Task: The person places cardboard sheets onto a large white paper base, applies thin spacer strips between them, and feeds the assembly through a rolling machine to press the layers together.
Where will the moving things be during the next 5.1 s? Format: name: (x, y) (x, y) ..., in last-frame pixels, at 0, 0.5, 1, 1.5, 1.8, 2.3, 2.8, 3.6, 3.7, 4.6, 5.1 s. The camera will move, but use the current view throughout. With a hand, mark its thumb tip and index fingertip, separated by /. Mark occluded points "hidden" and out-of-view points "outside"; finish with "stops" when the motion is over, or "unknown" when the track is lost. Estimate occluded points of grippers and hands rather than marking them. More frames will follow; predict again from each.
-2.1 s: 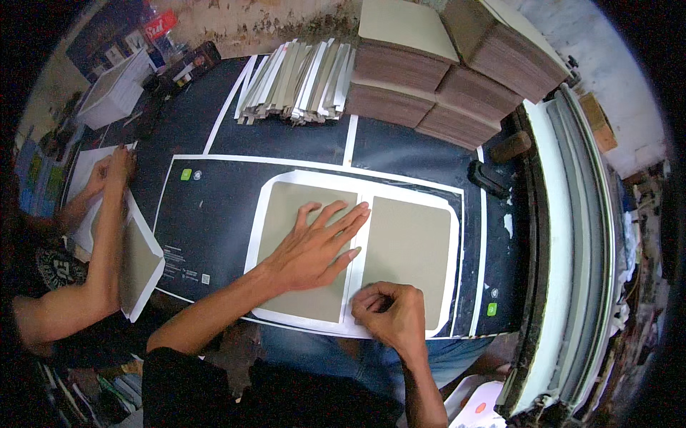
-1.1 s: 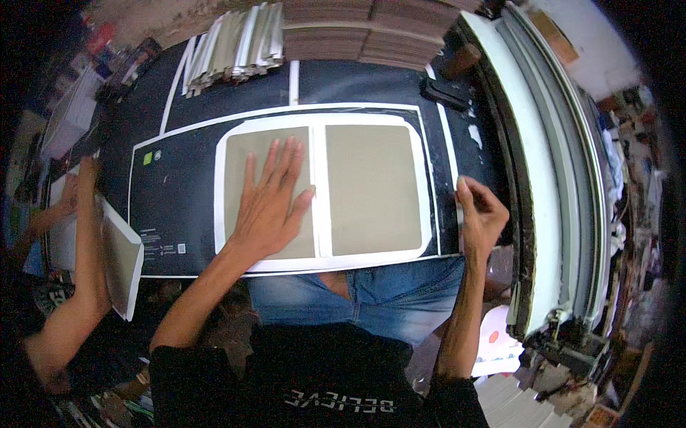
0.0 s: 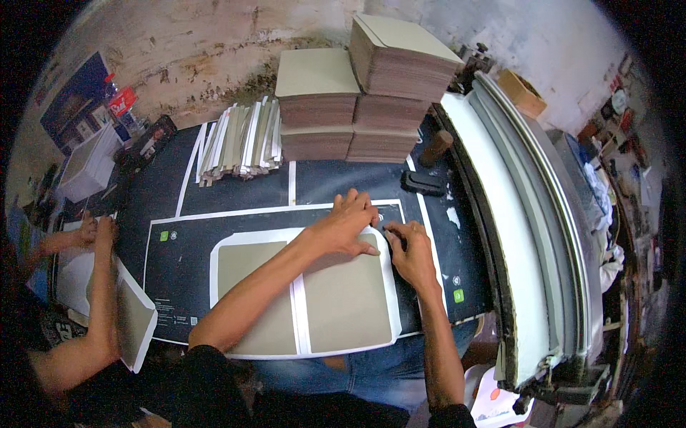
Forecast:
left hand: (371, 258)/(371, 225) (367, 257)/(369, 226) (365, 236)/(367, 230) (356, 243)/(364, 235) (357, 263)/(359, 242) (358, 262)/(361, 244) (360, 257)/(365, 234) (364, 234)/(386, 211) (364, 233)/(386, 211) (357, 259)/(375, 235) (370, 238)/(390, 210)
right hand: (391, 237)/(390, 230) (379, 240)/(379, 232) (379, 240)/(379, 232) (376, 237)/(376, 232) (383, 235)/(377, 228) (395, 230)/(387, 219) (390, 232)/(386, 225) (382, 241)/(382, 233) (381, 242)/(382, 233) (381, 239)/(381, 232) (383, 242)/(386, 227)

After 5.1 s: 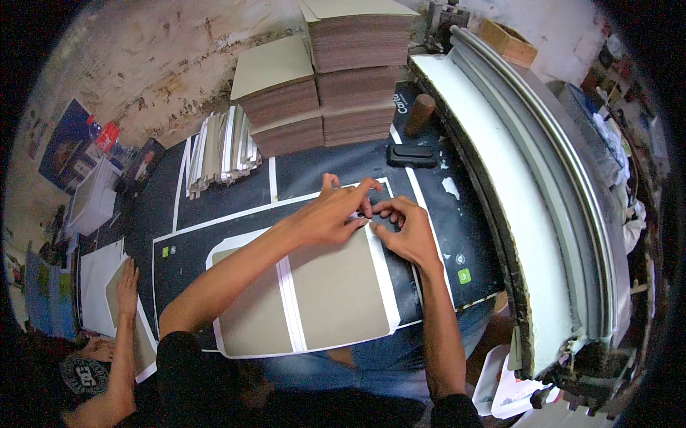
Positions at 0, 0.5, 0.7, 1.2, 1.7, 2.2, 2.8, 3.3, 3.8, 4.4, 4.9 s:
white paper sheet with two cardboard panels and spine strip: (286, 288) (288, 288) (284, 288) (268, 295) stops
left hand: (361, 223)/(377, 190) (358, 216)/(379, 189) (357, 219)/(372, 191) (354, 248)/(366, 203) (325, 293)/(316, 250) (309, 329)/(294, 267) (282, 309)/(266, 270) (280, 309)/(263, 269) (282, 309)/(265, 269) (320, 297)/(303, 259) (270, 262)/(245, 237)
right hand: (376, 225)/(377, 209) (375, 221)/(379, 211) (373, 223)/(379, 213) (393, 209)/(397, 187) (355, 250)/(375, 191) (354, 254)/(378, 187) (355, 271)/(353, 224) (354, 256)/(377, 187) (354, 256)/(372, 188) (320, 265)/(324, 253) (293, 279)/(290, 267)

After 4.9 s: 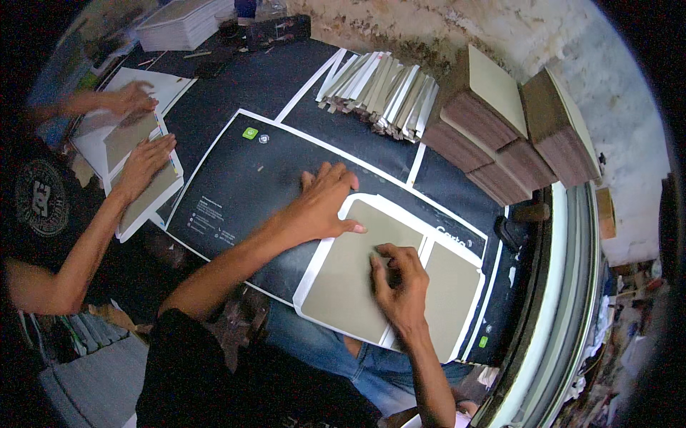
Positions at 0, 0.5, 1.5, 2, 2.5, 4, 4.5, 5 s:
left hand: (360, 229)/(353, 188) (359, 227)/(354, 192) (358, 203)/(358, 194) (355, 203)/(358, 192) (351, 199)/(358, 169) (349, 207)/(353, 157) (350, 201)/(348, 154) (351, 201)/(344, 155)
right hand: (380, 263)/(385, 250) (375, 261)/(380, 249) (372, 204)/(373, 191) (377, 202)/(375, 183) (373, 205)/(370, 195) (378, 220)/(369, 195) (369, 206)/(365, 199) (369, 218)/(364, 204)

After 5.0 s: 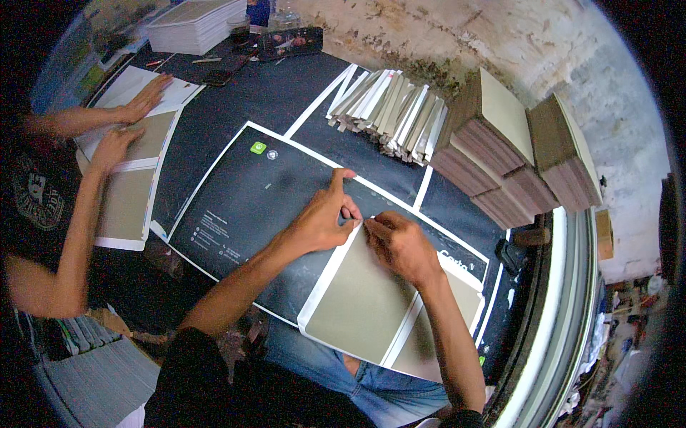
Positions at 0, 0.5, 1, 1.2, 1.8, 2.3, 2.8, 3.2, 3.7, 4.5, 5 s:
white paper sheet with two cardboard panels and spine strip: (412, 311) (414, 315) (416, 315) (416, 315) (416, 315) (416, 315) (416, 315) (410, 311) (332, 245) (319, 235) (316, 231)
left hand: (356, 222)/(351, 175) (355, 221)/(349, 175) (356, 261)/(375, 204) (353, 278)/(368, 226) (350, 307)/(355, 269) (355, 307)/(356, 269) (395, 332)/(410, 294) (429, 325)/(445, 287) (346, 255)/(370, 220) (401, 234)/(425, 212) (400, 220)/(420, 204)
right hand: (373, 240)/(369, 225) (375, 260)/(372, 228) (379, 255)/(392, 211) (381, 253)/(398, 201) (364, 257)/(384, 203) (357, 258)/(382, 200) (433, 263)/(457, 232) (505, 268)/(514, 263) (494, 274)/(497, 287) (496, 270)/(492, 281) (493, 269)/(489, 281)

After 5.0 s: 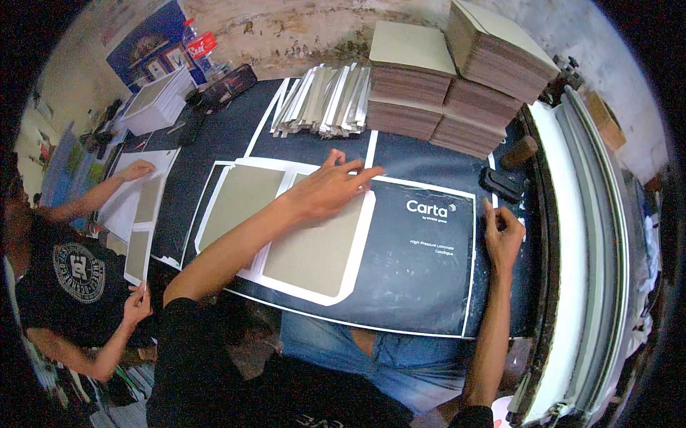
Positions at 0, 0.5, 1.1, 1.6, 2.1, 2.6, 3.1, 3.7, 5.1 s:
left hand: (360, 190)/(375, 168) (348, 218)/(358, 190) (346, 216)/(372, 185) (346, 212)/(371, 189) (342, 211)/(356, 172) (344, 215)/(361, 174) (352, 215)/(367, 173) (344, 216)/(359, 172) (340, 214)/(354, 174)
right hand: (488, 204)/(492, 219) (488, 204)/(492, 219) (487, 204)/(491, 218) (487, 204)/(489, 217) (486, 204)/(489, 217) (487, 203)/(490, 218) (491, 208)/(495, 211) (489, 205)/(493, 210) (494, 207)/(501, 196)

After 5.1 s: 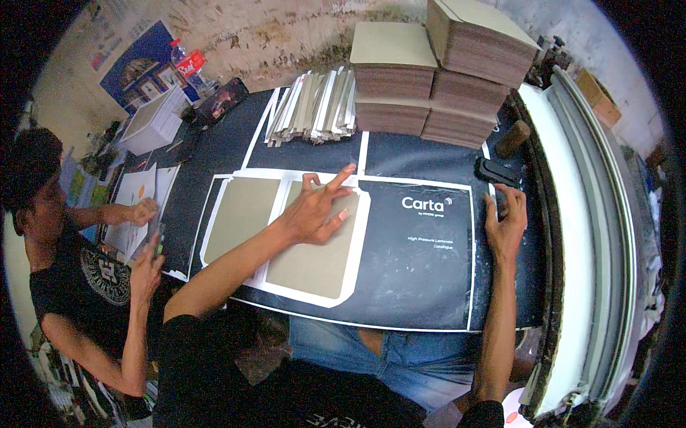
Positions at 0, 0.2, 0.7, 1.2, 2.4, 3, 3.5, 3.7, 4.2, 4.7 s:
left hand: (340, 217)/(350, 177) (347, 210)/(356, 184) (491, 209)/(479, 198) (497, 199)/(497, 193) (494, 179)/(499, 177) (479, 193)/(480, 190) (470, 190)/(463, 176) (479, 191)/(471, 182) (493, 189)/(504, 199) (524, 225)/(512, 235)
right hand: (493, 197)/(499, 186) (493, 199)/(496, 189) (492, 196)/(494, 199) (526, 195)/(525, 181) (503, 208)/(510, 177) (485, 200)/(496, 180) (502, 201)/(502, 194) (502, 202)/(503, 206) (460, 190)/(485, 152) (368, 210)/(346, 156)

